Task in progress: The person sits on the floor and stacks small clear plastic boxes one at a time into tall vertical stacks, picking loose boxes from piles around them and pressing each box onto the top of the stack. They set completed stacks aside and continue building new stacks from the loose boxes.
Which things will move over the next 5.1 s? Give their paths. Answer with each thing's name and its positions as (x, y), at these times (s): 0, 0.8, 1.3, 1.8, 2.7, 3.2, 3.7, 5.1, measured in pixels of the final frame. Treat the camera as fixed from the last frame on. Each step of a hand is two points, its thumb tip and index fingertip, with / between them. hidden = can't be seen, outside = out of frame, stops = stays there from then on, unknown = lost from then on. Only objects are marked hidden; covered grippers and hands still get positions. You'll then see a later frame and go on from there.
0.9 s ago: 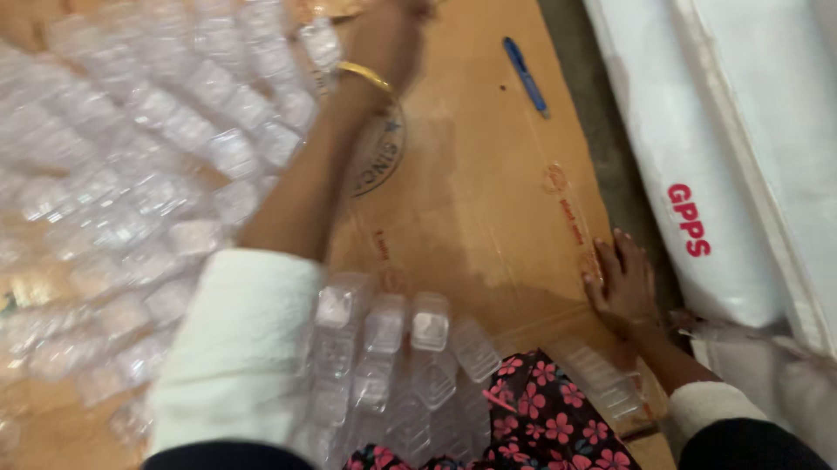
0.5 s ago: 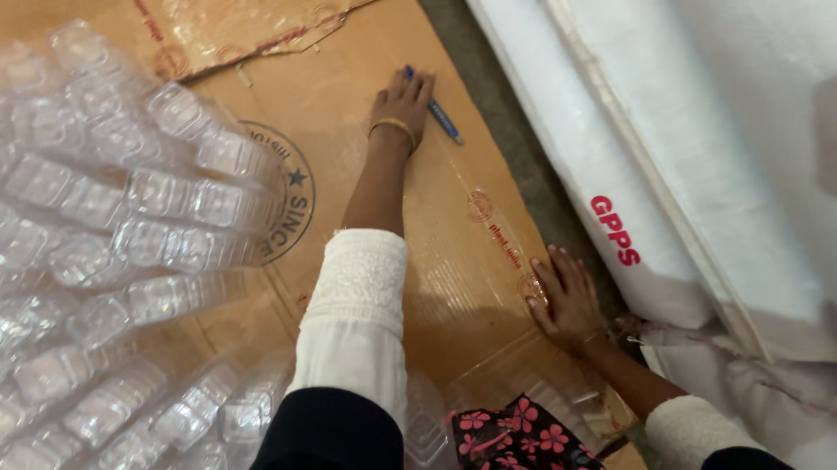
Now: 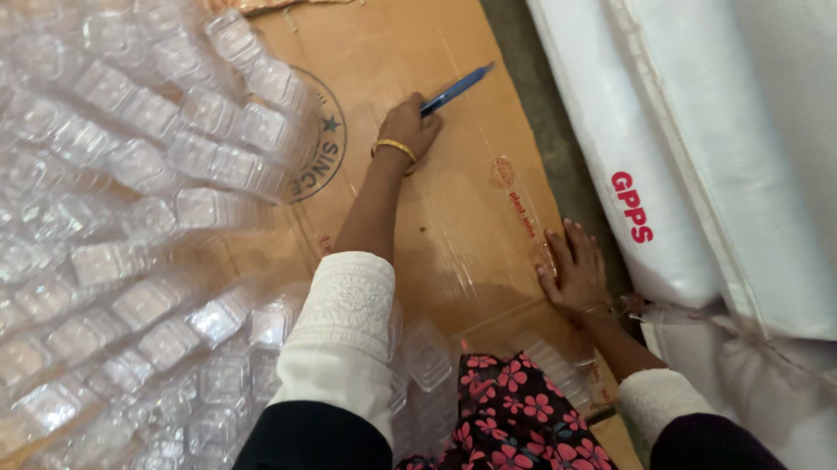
blue pen: (456, 89) (475, 113) (475, 113) hidden hidden hidden hidden hidden
left hand: (438, 112)/(425, 106) (398, 139)/(376, 70) outside unknown
right hand: (540, 267)/(552, 230) (545, 254)/(556, 218) (543, 171)/(540, 138) outside outside outside outside outside

